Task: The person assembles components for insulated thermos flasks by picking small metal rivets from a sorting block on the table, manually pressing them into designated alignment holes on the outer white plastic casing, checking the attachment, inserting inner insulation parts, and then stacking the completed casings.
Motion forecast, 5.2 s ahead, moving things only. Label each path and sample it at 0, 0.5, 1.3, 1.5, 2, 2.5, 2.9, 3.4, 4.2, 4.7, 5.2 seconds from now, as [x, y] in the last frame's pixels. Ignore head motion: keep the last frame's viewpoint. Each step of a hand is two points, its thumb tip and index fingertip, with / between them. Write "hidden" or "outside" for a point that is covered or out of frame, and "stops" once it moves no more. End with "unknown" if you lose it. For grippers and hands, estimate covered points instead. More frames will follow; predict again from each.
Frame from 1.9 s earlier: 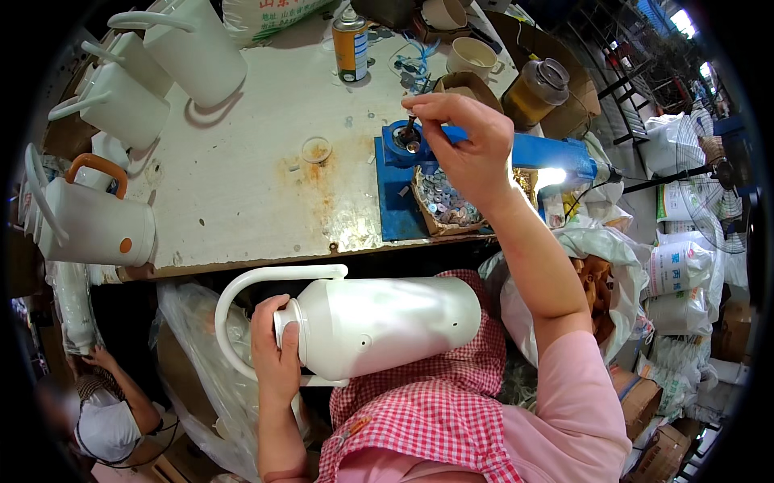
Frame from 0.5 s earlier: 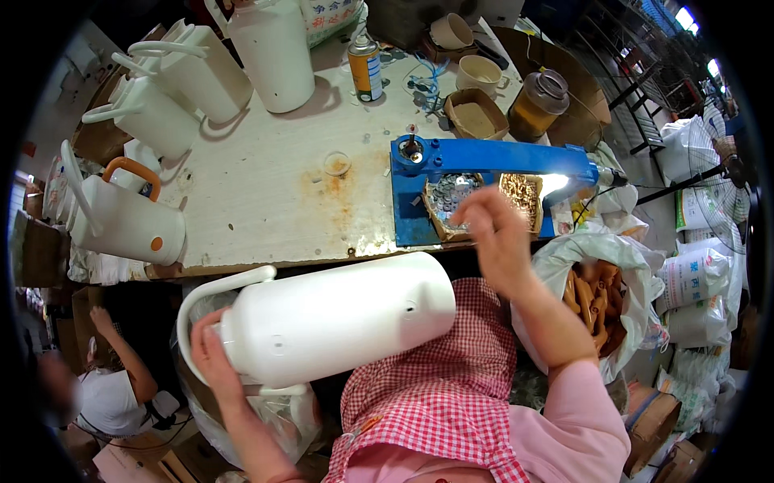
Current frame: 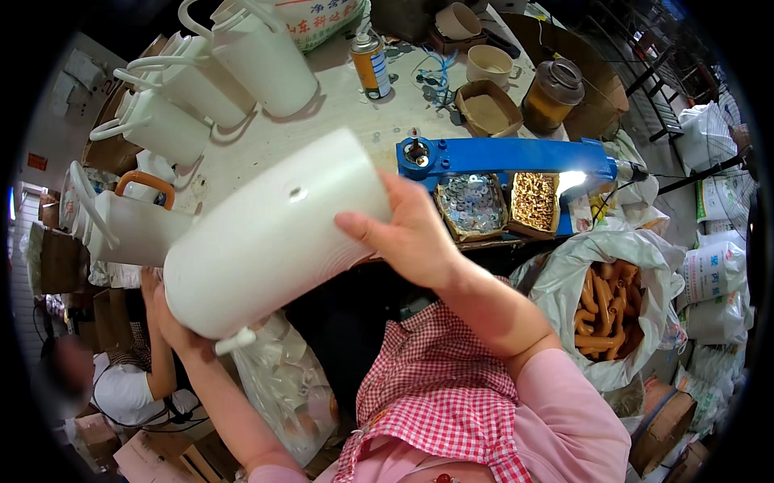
white plastic thermos casing: [276, 235] [459, 160] [471, 162] [486, 157] [480, 157] [478, 151] [447, 166] [455, 171] [460, 166] [458, 164] [481, 160]
curved orange plastic handle: hidden hidden hidden hidden [584, 295] [610, 297] [536, 169] [513, 151] [432, 114] [431, 118] [502, 95]
left hand: [168, 279]/[179, 265] [325, 152]/[340, 147] [335, 149]/[337, 133] [405, 128]/[396, 97] [411, 132]/[394, 102] [403, 135]/[388, 104] [442, 147]/[408, 109] [453, 144]/[418, 105] [456, 151]/[420, 110] [458, 151]/[424, 117] [480, 129]/[452, 92]
right hand: [338, 218]/[338, 186] [569, 155]/[569, 137] [563, 154]/[560, 140] [595, 163]/[587, 157] [571, 293]/[577, 284] [630, 270]/[609, 264] [431, 99]/[456, 99] [426, 91]/[449, 103] [414, 118]/[438, 97] [415, 112]/[441, 97] [584, 121]/[575, 123]

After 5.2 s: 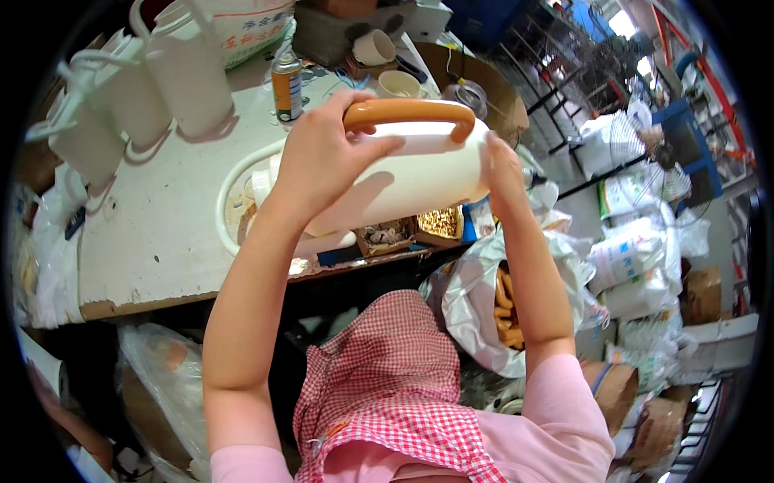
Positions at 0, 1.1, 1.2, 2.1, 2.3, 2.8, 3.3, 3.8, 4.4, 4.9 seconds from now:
white plastic thermos casing: [387, 175] [221, 299] [226, 299] [230, 297] [227, 296] [226, 293] [229, 297] [228, 298] [229, 295] [228, 237]
curved orange plastic handle: [411, 112] [133, 257] [139, 258] [154, 275] [145, 278] [137, 272] [138, 275] [143, 275] [152, 276] [155, 206]
small silver washer: hidden hidden hidden hidden hidden hidden hidden [388, 216] [329, 147] hidden
left hand: [390, 143]/[365, 111] [122, 309]/[115, 301] [125, 308]/[118, 300] [142, 318]/[129, 309] [139, 321]/[128, 313] [133, 320]/[123, 310] [131, 321]/[120, 311] [132, 323]/[121, 314] [139, 321]/[127, 311] [132, 256]/[114, 245]
right hand: [485, 135]/[476, 138] [425, 212]/[424, 207] [422, 211]/[423, 206] [344, 141]/[354, 126] [336, 146]/[346, 131] [339, 145]/[345, 126] [365, 229]/[363, 222] [392, 219]/[392, 216] [342, 148]/[342, 147] [313, 203]/[303, 203]

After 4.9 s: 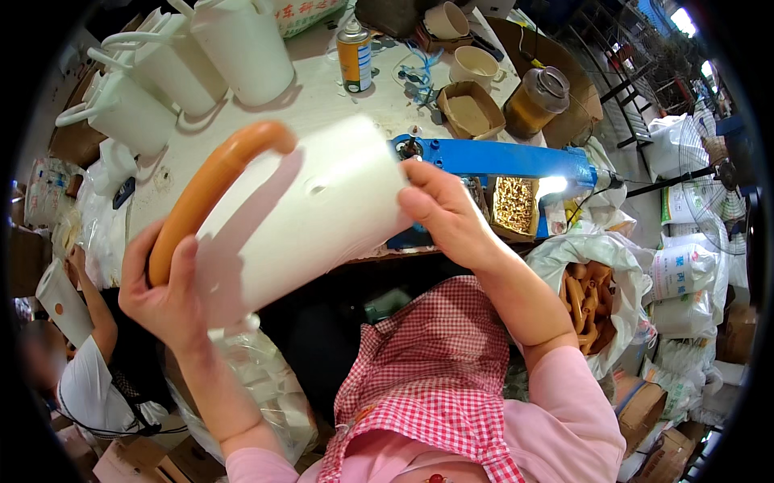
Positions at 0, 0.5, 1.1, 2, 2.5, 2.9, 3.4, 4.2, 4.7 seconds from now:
white plastic thermos casing: [296, 220] [374, 159] [361, 181] [365, 187] [374, 174] [370, 179] [366, 179] [366, 180] [355, 183]
curved orange plastic handle: [212, 181] [310, 85] [327, 84] [360, 95] [360, 94] [362, 98] [369, 99] [367, 104] [319, 99]
left hand: [184, 235]/[164, 223] [286, 114]/[257, 101] [300, 105]/[283, 107] [380, 103]/[349, 111] [375, 105]/[354, 114] [380, 107]/[350, 114] [388, 116]/[355, 114] [385, 121]/[347, 114] [339, 97]/[339, 95]
right hand: [396, 191]/[382, 187] [461, 159]/[439, 142] [449, 145]/[426, 146] [426, 140]/[408, 137] [429, 140]/[412, 140] [430, 141]/[413, 141] [430, 141]/[415, 137] [433, 140]/[418, 138] [410, 146]/[414, 138]

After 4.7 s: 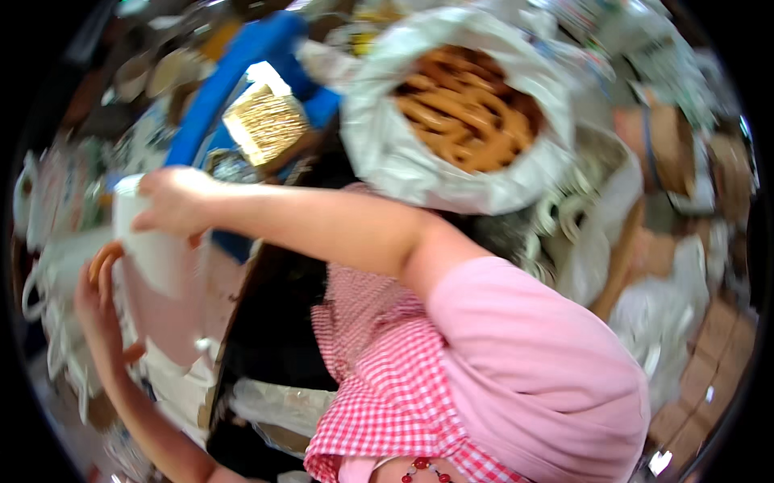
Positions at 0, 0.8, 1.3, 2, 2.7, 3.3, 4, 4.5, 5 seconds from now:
white plastic thermos casing: [163, 272] [352, 284] [340, 265] [291, 289] [322, 276] [293, 310] [149, 413] stops
white plastic thermos casing: [70, 263] [70, 263] [70, 263] [70, 263] [70, 263] [70, 263] [70, 263] [70, 263] [140, 369]
curved orange plastic handle: [103, 272] [328, 282] [318, 276] [278, 358] [323, 343] [331, 334] [158, 408] stops
round white threaded base cap: hidden hidden hidden [370, 248] [255, 241] [243, 231] hidden hidden hidden
left hand: [103, 260]/[109, 248] [372, 301]/[343, 302] [348, 300]/[321, 299] [295, 387]/[278, 382] [332, 381]/[292, 363] [356, 360]/[313, 349] [165, 411]/[161, 407] unknown
right hand: [146, 224]/[156, 202] [494, 145]/[493, 136] [467, 170]/[463, 148] [415, 268]/[375, 255] [325, 272]/[253, 226] [259, 244]/[261, 214] [309, 215]/[311, 220] [310, 265]/[305, 263] [274, 296]/[262, 267]

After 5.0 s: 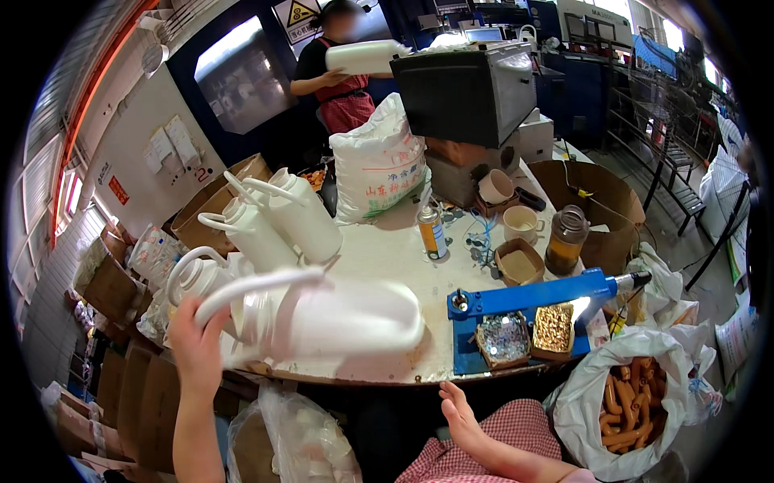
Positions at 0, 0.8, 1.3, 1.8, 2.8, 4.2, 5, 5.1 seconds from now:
white plastic thermos casing: [327, 320] [437, 452] [439, 447] [439, 447] [442, 447] [439, 444] [438, 442] [423, 438]
small brass rivet: hidden hidden hidden hidden [537, 325] [455, 281] stops
small silver washer: hidden hidden hidden hidden hidden [498, 333] [454, 277] [455, 284]
left hand: [227, 310]/[216, 314] [358, 444]/[355, 426] [363, 437]/[360, 418] [361, 433]/[360, 416] [369, 434]/[364, 414] [367, 437]/[361, 411] [355, 424]/[360, 414] [331, 424]/[335, 415]
right hand: [440, 405]/[446, 385] [561, 344]/[562, 340] [544, 324]/[539, 309] [519, 349]/[535, 315] [538, 328]/[537, 321] [504, 337]/[502, 333] [467, 285]/[471, 287] [473, 295]/[476, 294]

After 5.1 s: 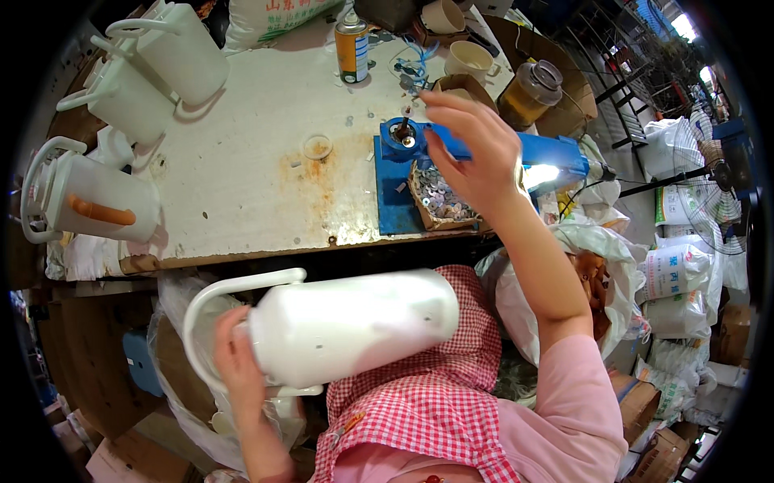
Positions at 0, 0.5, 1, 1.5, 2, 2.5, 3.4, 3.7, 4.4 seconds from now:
white plastic thermos casing: [353, 326] [266, 210] [441, 147] [451, 146] [469, 151] [450, 140] [451, 135] [455, 134] [459, 141]
curved orange plastic handle: hidden hidden hidden hidden hidden hidden [577, 303] [584, 307] [545, 303]
left hand: [239, 331]/[240, 314] [134, 284]/[147, 264] [297, 127]/[315, 120] [317, 123]/[335, 116] [342, 111]/[336, 90] [390, 100]/[378, 80] [391, 95]/[377, 77] [389, 94]/[377, 71] [430, 119]/[404, 85]
right hand: [433, 133]/[439, 133] [369, 180]/[354, 171] [556, 168]/[551, 150] [563, 171]/[557, 151] [552, 159]/[543, 149] [570, 290]/[572, 289] [591, 291]/[581, 281] [593, 303]/[585, 286] [531, 308]/[540, 249]

